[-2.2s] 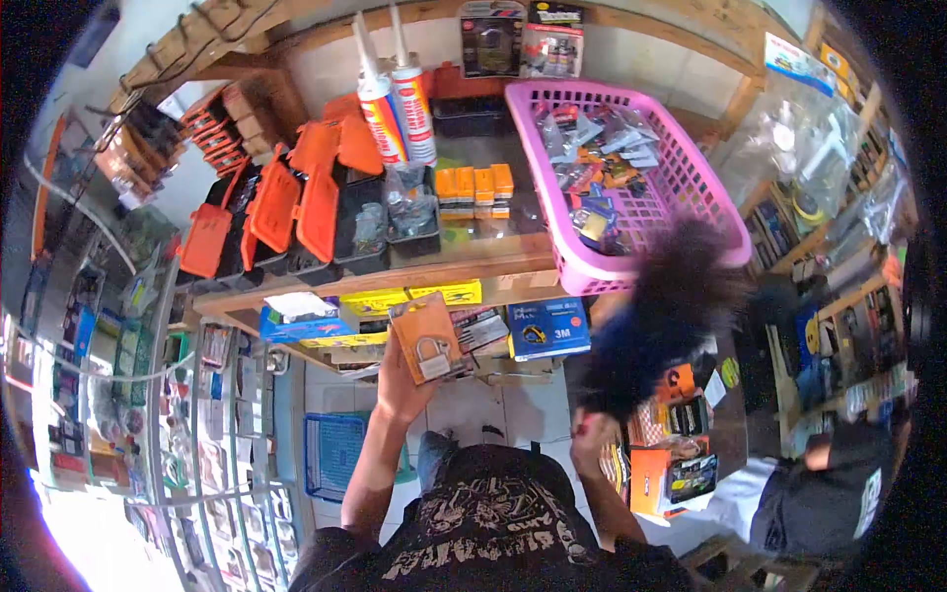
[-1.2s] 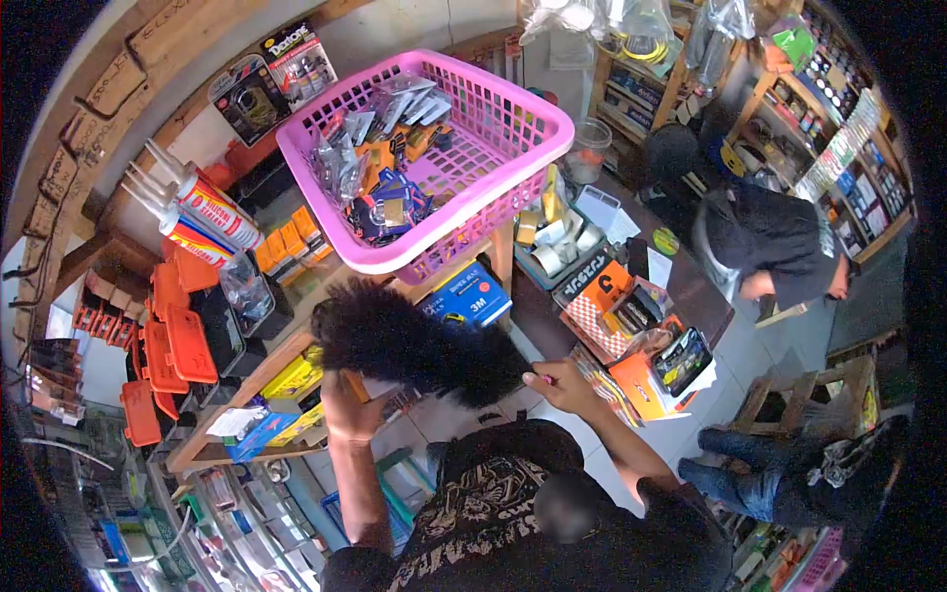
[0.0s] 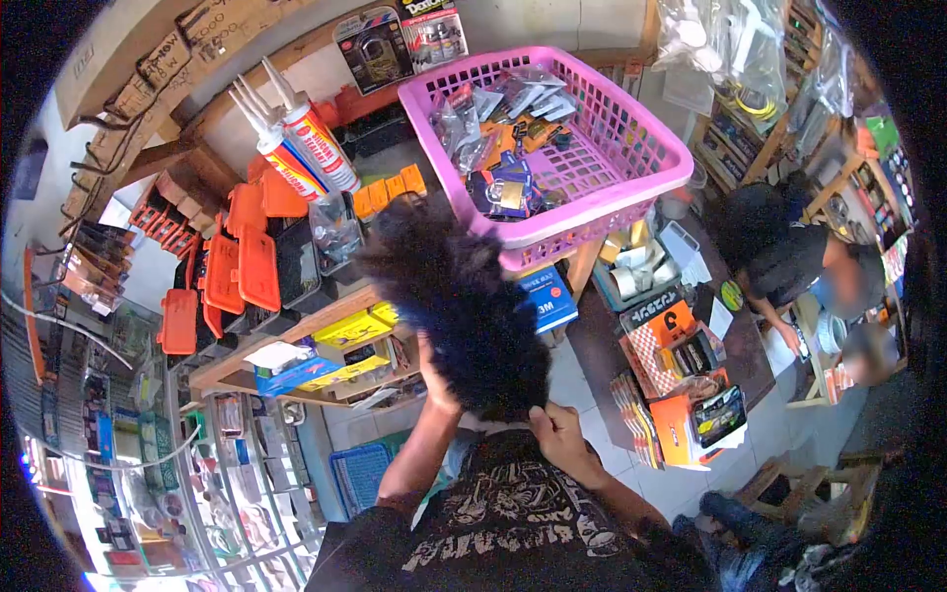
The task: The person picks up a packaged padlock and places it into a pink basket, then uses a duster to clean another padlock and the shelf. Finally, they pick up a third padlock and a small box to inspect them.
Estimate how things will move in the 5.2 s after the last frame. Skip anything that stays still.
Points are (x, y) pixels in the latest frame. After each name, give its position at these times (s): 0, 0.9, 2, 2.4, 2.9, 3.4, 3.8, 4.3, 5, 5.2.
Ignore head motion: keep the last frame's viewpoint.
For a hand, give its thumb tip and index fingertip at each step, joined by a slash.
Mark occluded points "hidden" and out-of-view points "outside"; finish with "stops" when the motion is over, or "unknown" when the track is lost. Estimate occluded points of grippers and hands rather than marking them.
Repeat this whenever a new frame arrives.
black feather duster: (462, 308) (417, 318) (436, 328) (442, 323) (452, 308) (384, 315) (359, 339) (326, 337) (308, 417) (315, 396)
large silver padlock on orange card: hidden hidden hidden hidden (424, 369) (341, 364) (286, 352) (276, 388) (276, 406) (276, 409)
left hand: (412, 327)/(450, 293) (366, 345)/(395, 308) (406, 341)/(438, 333) (416, 343)/(447, 328) (392, 329)/(422, 305) (297, 347)/(322, 314) (263, 360)/(275, 328) (244, 387)/(266, 354) (268, 406)/(273, 383) (270, 405)/(284, 389)
right hand: (531, 412)/(546, 430) (515, 405)/(531, 417) (547, 389)/(565, 399) (541, 393)/(557, 402) (536, 410)/(548, 425) (462, 427)/(475, 446) (420, 451)/(429, 474) (382, 450)/(392, 479) (388, 479)/(412, 489) (391, 472)/(411, 488)

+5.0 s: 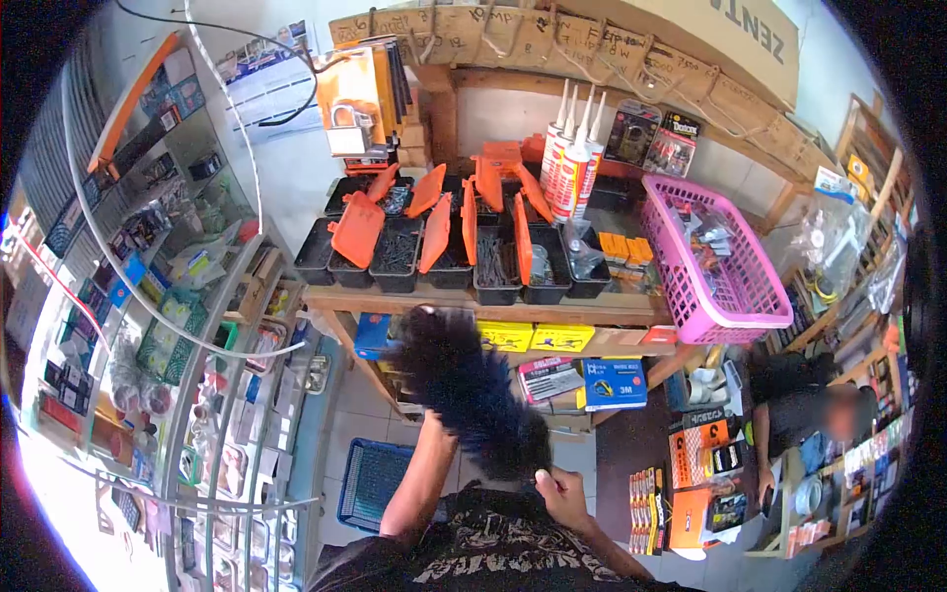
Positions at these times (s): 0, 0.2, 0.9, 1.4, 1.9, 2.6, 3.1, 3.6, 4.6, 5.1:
black feather duster: (466, 392) (485, 376) (464, 383) (473, 380) (485, 363) (449, 393) (440, 405) (774, 396) hidden hidden
large silver padlock on orange card: (457, 367) (446, 371) (406, 365) (414, 366) (412, 353) (425, 338) (415, 337) (400, 371) (382, 404) (459, 393)
left hand: (474, 364)/(479, 345) (445, 364)/(464, 356) (374, 343)/(415, 317) (381, 338)/(419, 314) (361, 335)/(410, 315) (369, 331)/(416, 307) (365, 334)/(409, 310) (353, 357)/(391, 338) (331, 397)/(377, 377) (427, 371)/(444, 369)
right hand: (538, 474)/(548, 489) (543, 468)/(546, 488) (532, 463)/(537, 477) (534, 462)/(545, 481) (537, 451)/(547, 472) (526, 459)/(543, 475) (523, 463)/(539, 477) (709, 429)/(691, 427) (670, 421)/(676, 423) (462, 414)/(462, 398)

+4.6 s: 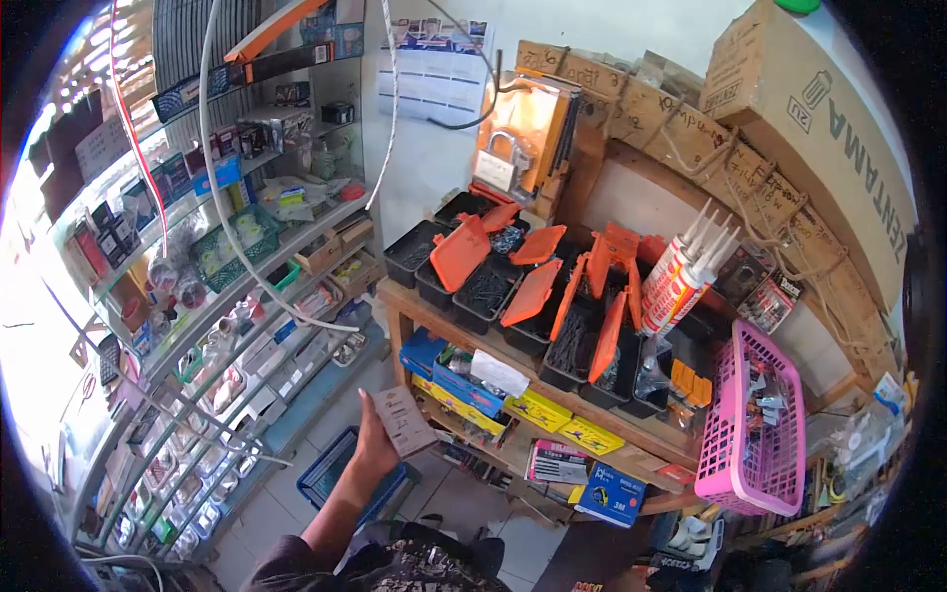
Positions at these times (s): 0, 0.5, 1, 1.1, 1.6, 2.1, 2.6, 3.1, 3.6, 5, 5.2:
large silver padlock on orange card: (402, 420) (477, 449) (513, 303) (508, 223) (442, 104) (457, 84) (463, 94) (588, 141) (576, 158) (585, 187) (594, 171)
left hand: (359, 390)/(411, 394) (462, 415)/(477, 420) (480, 300)/(484, 305) (477, 220)/(486, 232) (420, 97)/(446, 119) (436, 77)/(464, 107) (436, 96)/(465, 123) (544, 125)/(564, 155) (539, 130)/(554, 169) (560, 178)/(556, 196) (567, 175)/(550, 164)
right hand: (642, 554)/(646, 558) (472, 468)/(479, 453) (533, 343)/(523, 316) (536, 272)/(523, 251) (476, 124)/(467, 148) (503, 94)/(482, 138) (500, 109)/(486, 134) (618, 174)/(590, 175) (621, 174)/(584, 183) (614, 210)/(592, 206) (619, 191)/(606, 197)

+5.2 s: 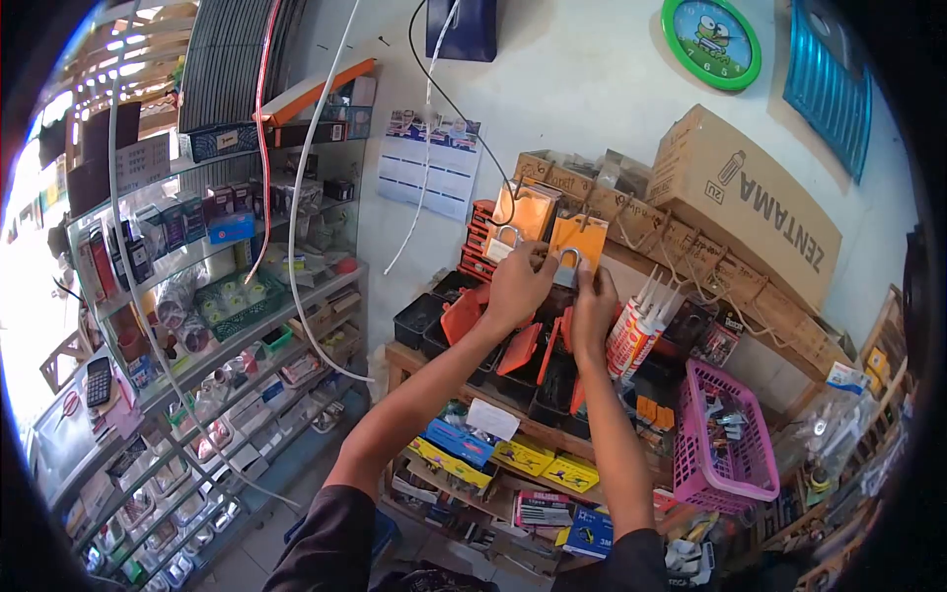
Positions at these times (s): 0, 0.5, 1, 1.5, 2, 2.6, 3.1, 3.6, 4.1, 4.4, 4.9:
large silver padlock on orange card: (574, 252) (574, 233) stops
small brass padlock on orange card: hidden hidden (712, 428) (712, 428) (705, 430) (690, 435) (712, 431) (734, 445) (723, 396) (699, 389) (696, 399)
left hand: (555, 255)/(541, 248) (557, 317)/(554, 302) (646, 390)/(644, 396) (710, 432)/(707, 424) (716, 437)/(720, 421) (711, 435)/(712, 418) (708, 436)/(711, 419) (721, 450)/(720, 433) (730, 406)/(723, 399) (703, 396)/(695, 392) (699, 408)/(692, 403)
right hand: (589, 264)/(579, 269) (578, 246)/(581, 250) (673, 441)/(675, 422) (732, 428)/(732, 431) (707, 437)/(705, 443) (695, 436)/(692, 439) (720, 432)/(716, 439) (742, 447)/(743, 452) (737, 444)/(729, 448) (711, 494)/(710, 493) (719, 479)/(725, 473)

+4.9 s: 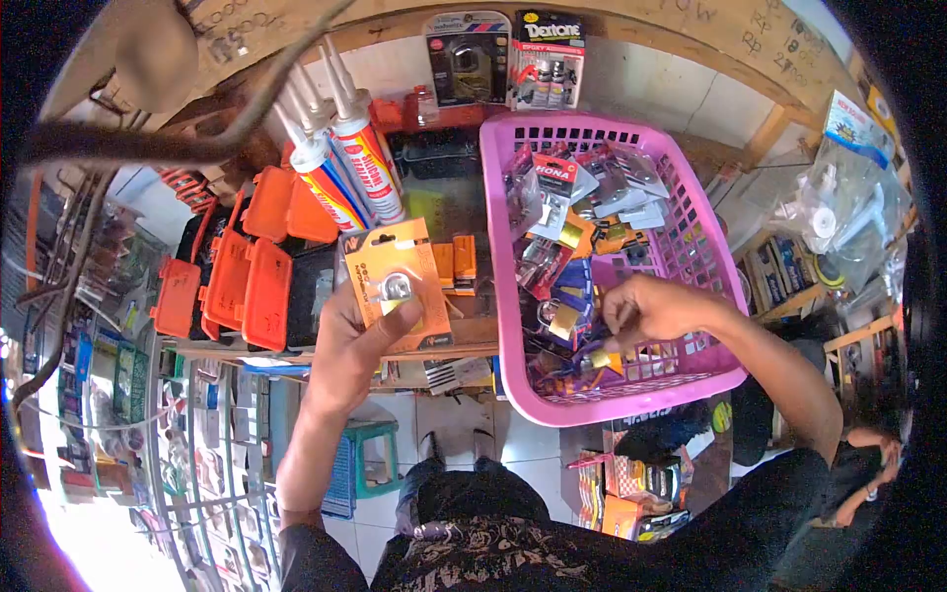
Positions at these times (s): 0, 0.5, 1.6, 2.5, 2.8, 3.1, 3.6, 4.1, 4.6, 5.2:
black feather duster: (663, 434) (663, 434) (685, 447) (276, 466) (265, 457) (269, 461) (277, 442) (289, 433) (279, 443) (262, 458)
small brass padlock on orange card: (397, 286) (357, 393) (278, 486) (240, 509) hidden hidden hidden (196, 462) (200, 464) (214, 465)
left hand: (413, 305)/(415, 280) (368, 408)/(375, 381) (276, 484)/(286, 471) (203, 501)/(229, 467) (234, 489)/(266, 468) (196, 477)/(216, 447) (185, 459)/(192, 435) (184, 462)/(187, 433) (188, 464)/(193, 436) (208, 464)/(213, 441)
right hand: (611, 354)/(623, 338) (757, 450)/(768, 437) (594, 450)/(590, 447) (362, 523)/(371, 518) (348, 516)/(359, 513) (355, 525)/(360, 520) (360, 524)/(361, 525) (363, 519)/(373, 525) (349, 523)/(366, 529) (337, 526)/(349, 530)

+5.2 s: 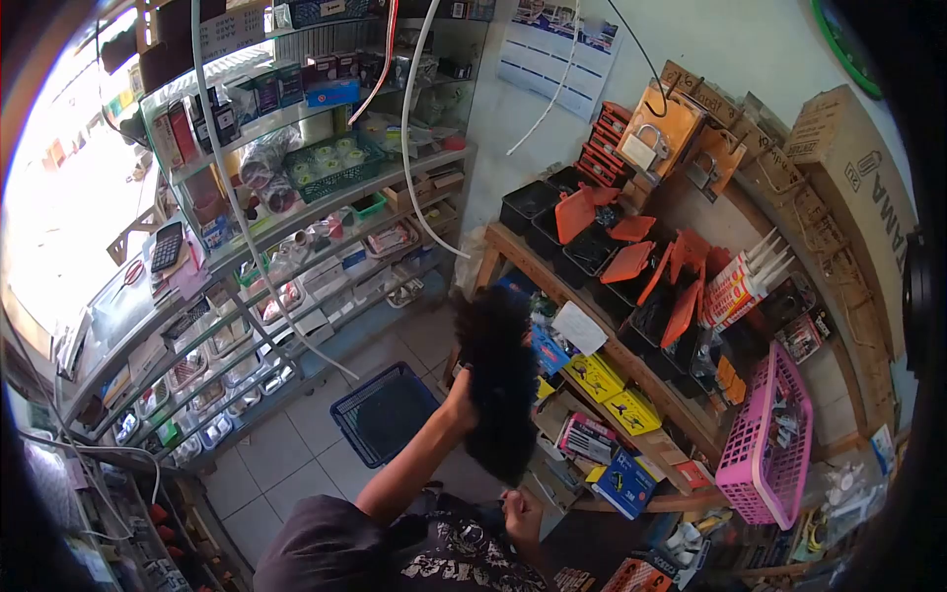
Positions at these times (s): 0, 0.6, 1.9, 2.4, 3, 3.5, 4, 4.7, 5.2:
black feather duster: (499, 382) (509, 396) (580, 398) (588, 403) (585, 419) (723, 580) (688, 591) stops
small brass padlock on orange card: (491, 348) (485, 359) (533, 362) (542, 365) (555, 381) (537, 382) (512, 386) (512, 401) (525, 459)
left hand: (484, 341)/(512, 332) (471, 339)/(489, 330) (512, 329)/(555, 326) (521, 327)/(560, 329) (548, 342)/(582, 351) (523, 349)/(551, 357) (497, 354)/(526, 362) (499, 369)/(527, 378) (525, 432)/(541, 446)
right hand: (512, 490)/(504, 499) (526, 497)/(517, 509) (551, 505)/(543, 516) (552, 505)/(544, 518) (543, 518)/(531, 529) (651, 573)/(642, 566) (632, 572)/(618, 580) (630, 567)/(617, 582) (520, 470)/(533, 454)

